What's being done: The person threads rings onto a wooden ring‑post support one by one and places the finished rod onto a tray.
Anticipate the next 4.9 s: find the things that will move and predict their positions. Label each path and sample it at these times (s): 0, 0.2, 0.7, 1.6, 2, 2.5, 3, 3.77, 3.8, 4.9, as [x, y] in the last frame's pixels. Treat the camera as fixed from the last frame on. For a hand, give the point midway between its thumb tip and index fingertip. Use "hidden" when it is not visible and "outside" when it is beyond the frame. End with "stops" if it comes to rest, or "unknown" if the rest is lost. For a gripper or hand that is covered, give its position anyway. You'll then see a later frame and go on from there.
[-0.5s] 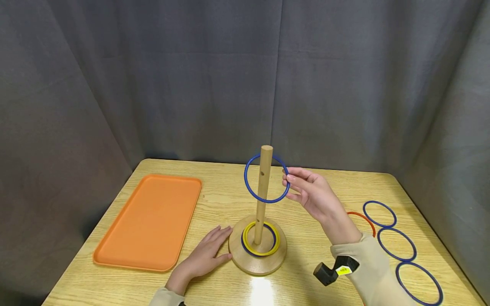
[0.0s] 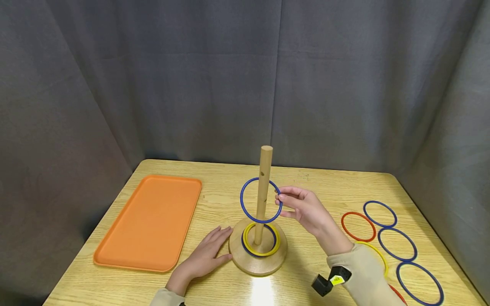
blue plastic ring: [261, 201] [260, 211] [260, 228] [262, 237] stops
red plastic ring: [358, 227] [358, 227] [358, 227] [358, 227] [358, 227] [358, 227] [358, 227] [358, 227] [358, 227] [348, 226]
right hand: [278, 192] [275, 201] [272, 214] [274, 224] [273, 225] [283, 219] [305, 209] [347, 207] [349, 208] [355, 215]

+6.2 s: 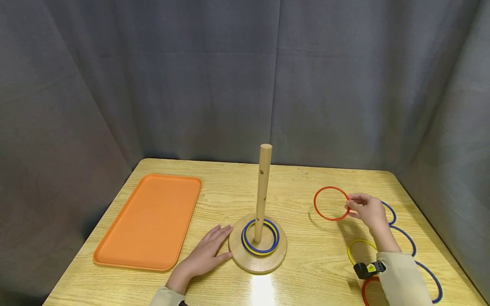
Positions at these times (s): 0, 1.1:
red plastic ring: [332, 203] [306, 171]
right hand: [341, 197] [321, 169]

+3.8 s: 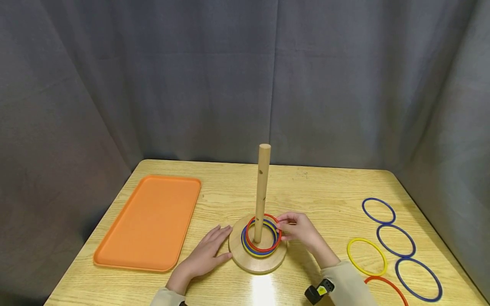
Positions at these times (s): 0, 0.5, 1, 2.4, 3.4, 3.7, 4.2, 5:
yellow plastic ring: [367, 257] [367, 257] [367, 257] [367, 257] [367, 257] [368, 258] [359, 257] [342, 234]
right hand: [275, 220] [274, 224] [275, 224] [340, 222] [356, 235] [359, 236] [357, 236] [348, 219]

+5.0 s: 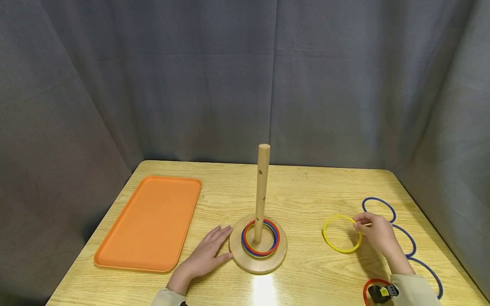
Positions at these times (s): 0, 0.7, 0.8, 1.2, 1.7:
yellow plastic ring: [342, 234] [321, 208] [315, 207] [295, 197] [279, 178]
right hand: [348, 219] [331, 197] [326, 195] [308, 183] [295, 167]

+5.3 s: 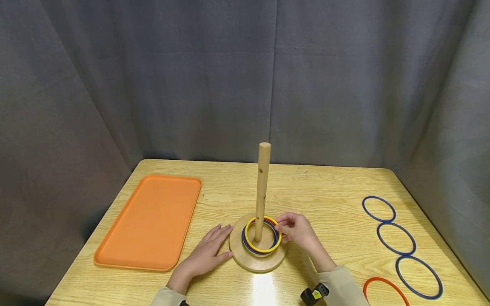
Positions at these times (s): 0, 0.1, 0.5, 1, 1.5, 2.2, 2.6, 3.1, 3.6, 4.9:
blue plastic ring: [379, 209] [379, 209] [379, 209] [379, 209] [379, 209] [379, 209] [379, 209] [378, 209] [364, 209] [354, 219]
right hand: [275, 221] [274, 222] [275, 222] [287, 217] [316, 201] [357, 190] [371, 196] [374, 200] [368, 203] [357, 208]

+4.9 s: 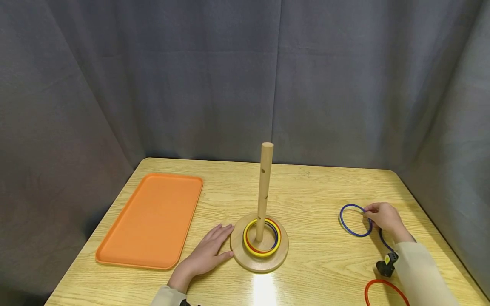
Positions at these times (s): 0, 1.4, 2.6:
blue plastic ring: [356, 220] [323, 173] [283, 158]
right hand: [359, 210] [337, 172] [302, 159]

